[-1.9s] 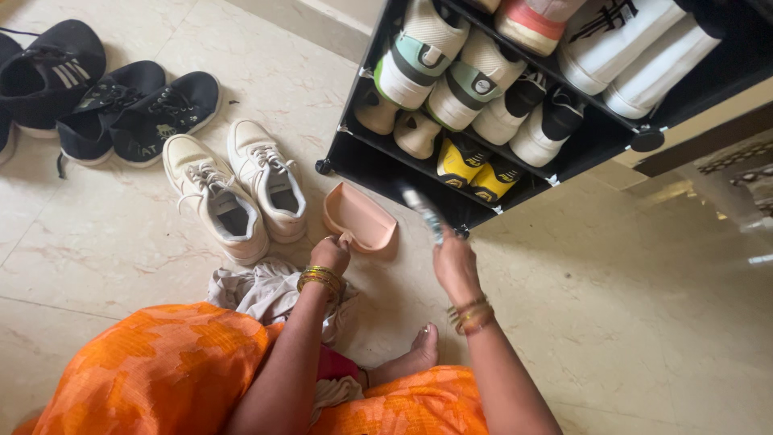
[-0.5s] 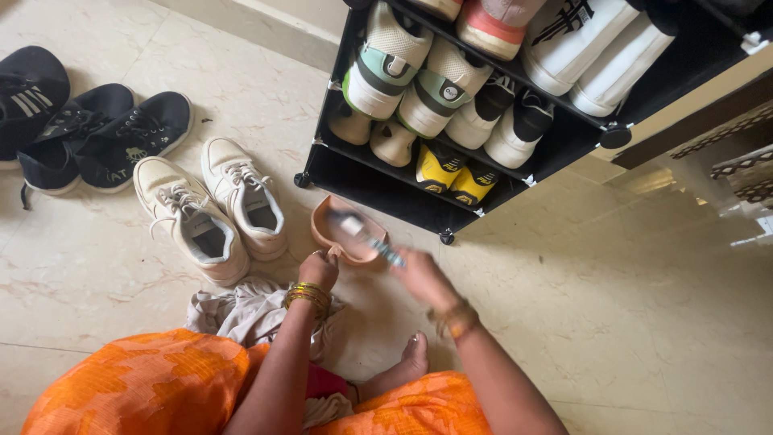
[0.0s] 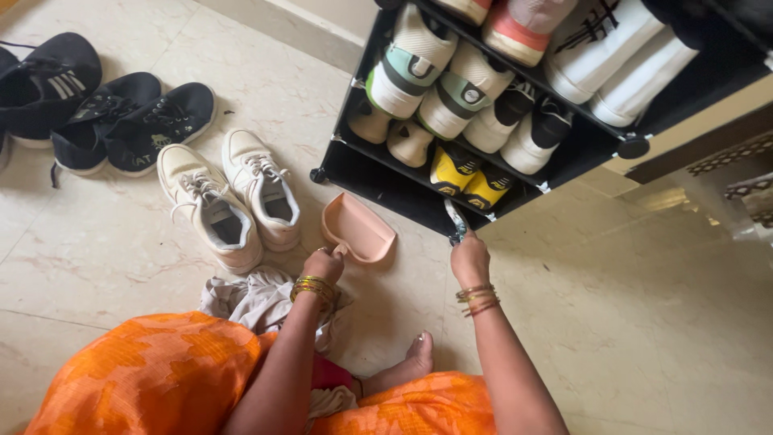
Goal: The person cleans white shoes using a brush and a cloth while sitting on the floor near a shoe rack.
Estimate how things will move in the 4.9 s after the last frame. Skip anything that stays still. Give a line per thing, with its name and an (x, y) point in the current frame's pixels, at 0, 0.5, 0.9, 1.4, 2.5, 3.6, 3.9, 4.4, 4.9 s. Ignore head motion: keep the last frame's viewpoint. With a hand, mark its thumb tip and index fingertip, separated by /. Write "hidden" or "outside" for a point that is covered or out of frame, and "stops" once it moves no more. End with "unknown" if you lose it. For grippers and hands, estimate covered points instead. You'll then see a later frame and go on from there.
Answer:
paintbrush with mottled blue handle: (455, 219) (366, 239) (419, 304) (445, 223) (425, 223) (455, 215) (395, 195) hidden hidden
left hand: (339, 251)/(330, 252) (340, 253)/(332, 254) (343, 258)/(338, 266) (337, 256)/(331, 269) (338, 255)/(325, 273) (338, 256)/(329, 266) stops
right hand: (458, 243)/(462, 234) (398, 276)/(395, 250) (462, 342)/(452, 309) (455, 245)/(457, 237) (432, 248)/(435, 241) (450, 229)/(450, 226) (401, 229)/(408, 213) (438, 192)/(438, 196) (382, 169)/(385, 163)

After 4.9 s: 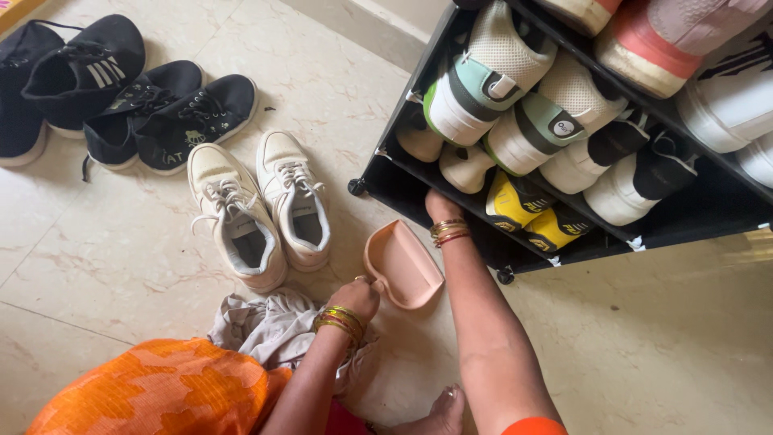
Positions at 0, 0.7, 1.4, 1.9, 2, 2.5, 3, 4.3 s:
paintbrush with mottled blue handle: hidden (405, 243) (415, 257) (412, 179) (416, 186) (438, 226) (462, 270) (538, 316)
small pink dustpan: (403, 265) (393, 265) (392, 260) (391, 258) (392, 255) (399, 253) (413, 262) (554, 385)
left hand: (377, 280)/(368, 286) (372, 276)/(358, 281) (372, 275)/(360, 279) (372, 277)/(362, 281) (372, 275)/(360, 281) (370, 276)/(364, 276) (385, 276)/(379, 274) (488, 372)/(480, 358)
right hand: (435, 182)/(439, 176) (451, 276)/(438, 247) (459, 298)/(459, 271) (423, 209)/(423, 188) (424, 189)/(425, 178) (486, 219)/(486, 225) (475, 287)/(470, 290) (555, 359)/(560, 331)

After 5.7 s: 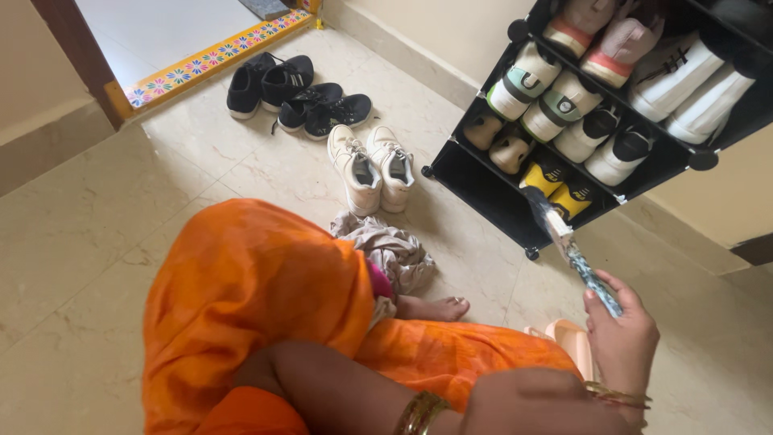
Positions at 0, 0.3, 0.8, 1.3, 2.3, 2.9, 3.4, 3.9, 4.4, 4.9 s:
paintbrush with mottled blue handle: (565, 242) (514, 225) (439, 219) (442, 229) (471, 226) (466, 234) (483, 231) (448, 207) (450, 203) (468, 209)
white lace-up sneaker: (354, 170) (354, 170) (347, 169) (337, 164) (328, 170) stops
white lace-up sneaker: (391, 168) (391, 168) (391, 168) (391, 168) (394, 170) (389, 229) (396, 217) (394, 213) stops
left hand: (635, 434)/(630, 428) (457, 198)/(461, 194) (364, 190)/(330, 188) (327, 180)/(309, 172) (406, 207)/(391, 198) (368, 211)/(347, 202) (372, 223)/(356, 198) (375, 227)/(360, 204) (380, 225)/(362, 206) (383, 230)/(363, 209)
right hand: (586, 292)/(595, 274) (534, 249)/(535, 239) (452, 219)/(454, 214) (444, 230)/(446, 227) (466, 220)/(472, 221) (462, 225)/(467, 227) (489, 218)/(489, 224) (456, 195)/(457, 199) (457, 194)/(458, 198) (477, 200)/(477, 202)

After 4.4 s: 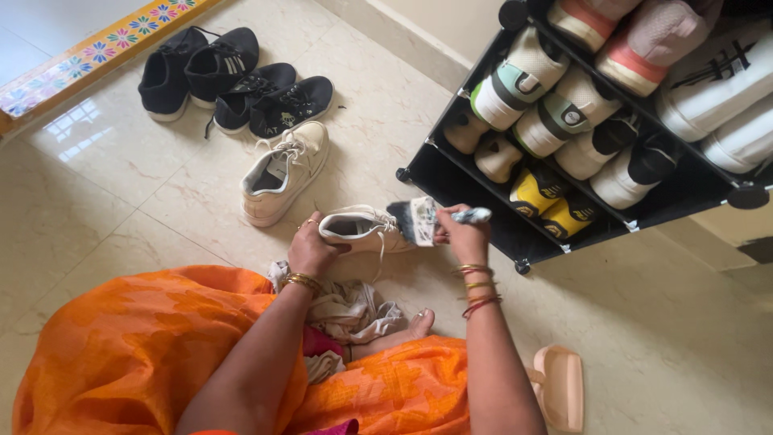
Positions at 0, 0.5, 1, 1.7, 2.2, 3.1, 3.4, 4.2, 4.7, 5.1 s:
paintbrush with mottled blue handle: (432, 220) (453, 225) (433, 231) (429, 227) (486, 223) (488, 216) (408, 241) (391, 251) (459, 220) (393, 233)
white lace-up sneaker: (368, 230) (372, 228) (372, 230) (374, 225) (379, 223) (371, 222) (369, 214) (363, 218) (377, 228) (376, 221)
left hand: (350, 247)/(328, 224) (354, 251)/(329, 227) (357, 252)/(329, 223) (355, 251)/(327, 219) (363, 249)/(339, 226) (346, 222)/(339, 222) (341, 215)/(337, 223) (323, 213)/(330, 214) (348, 220)/(345, 217) (349, 222)/(338, 211)
right hand: (440, 210)/(441, 214) (465, 214)/(465, 217) (444, 220)/(445, 220) (453, 223)/(451, 224) (477, 221)/(481, 223) (488, 215)/(489, 218) (431, 238)/(432, 239) (417, 244)/(415, 243) (464, 217)/(464, 217) (406, 238)/(406, 236)

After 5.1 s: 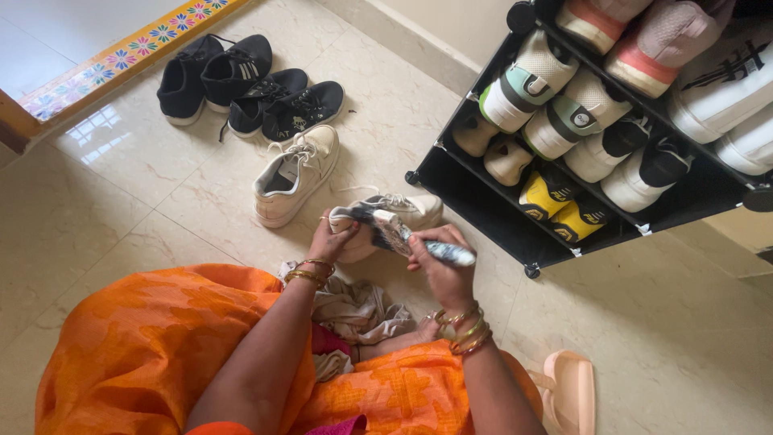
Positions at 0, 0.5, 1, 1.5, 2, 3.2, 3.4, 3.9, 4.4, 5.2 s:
paintbrush with mottled blue handle: (401, 236) (430, 215) (455, 214) (468, 212) (489, 236) (425, 222) (477, 221) (432, 211) (411, 227) (441, 213)
left hand: (358, 224)/(348, 212) (354, 232)/(340, 206) (349, 231)/(345, 203) (359, 235)/(369, 216) (364, 237)/(367, 217) (343, 235)/(357, 212) (342, 235)/(358, 213) (341, 236)/(357, 213) (342, 233)/(355, 210) (362, 247)/(351, 218)
right hand: (414, 240)/(414, 238) (451, 222)/(450, 219) (473, 219)/(474, 218) (486, 219)/(486, 217) (492, 226)/(493, 229) (437, 231)/(437, 229) (484, 219)/(484, 221) (442, 222)/(444, 218) (409, 241)/(413, 234) (448, 220)/(452, 215)

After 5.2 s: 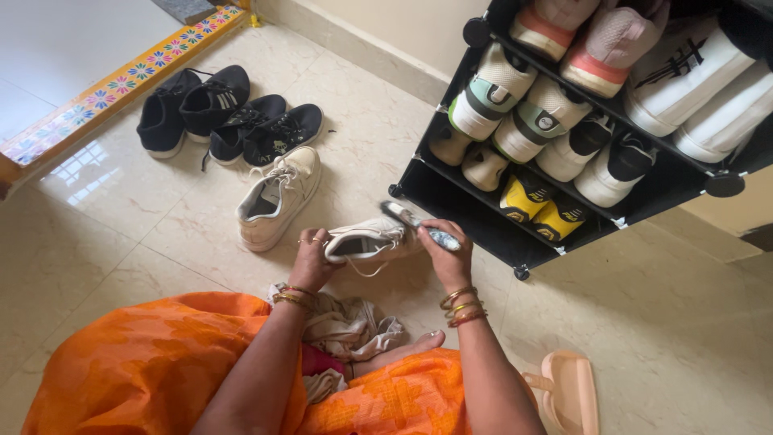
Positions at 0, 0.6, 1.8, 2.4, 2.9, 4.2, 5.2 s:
paintbrush with mottled blue handle: (414, 224) (426, 227) (388, 257) (403, 243) (437, 240) (483, 233) (423, 243)
white lace-up sneaker: (374, 240) (361, 231) (351, 224) (367, 237) (367, 236) (383, 241) (376, 244)
left hand: (345, 263)/(331, 235) (333, 241)/(327, 239) (315, 234)/(322, 238) (335, 240)/(319, 228) (335, 242)/(320, 230) (334, 249)/(345, 236) (338, 251)/(349, 240)
right hand: (422, 229)/(425, 225) (439, 229)/(438, 227) (418, 248)/(415, 244) (406, 263)/(403, 252) (443, 245)/(441, 242) (487, 234)/(486, 234) (451, 239)/(448, 239)

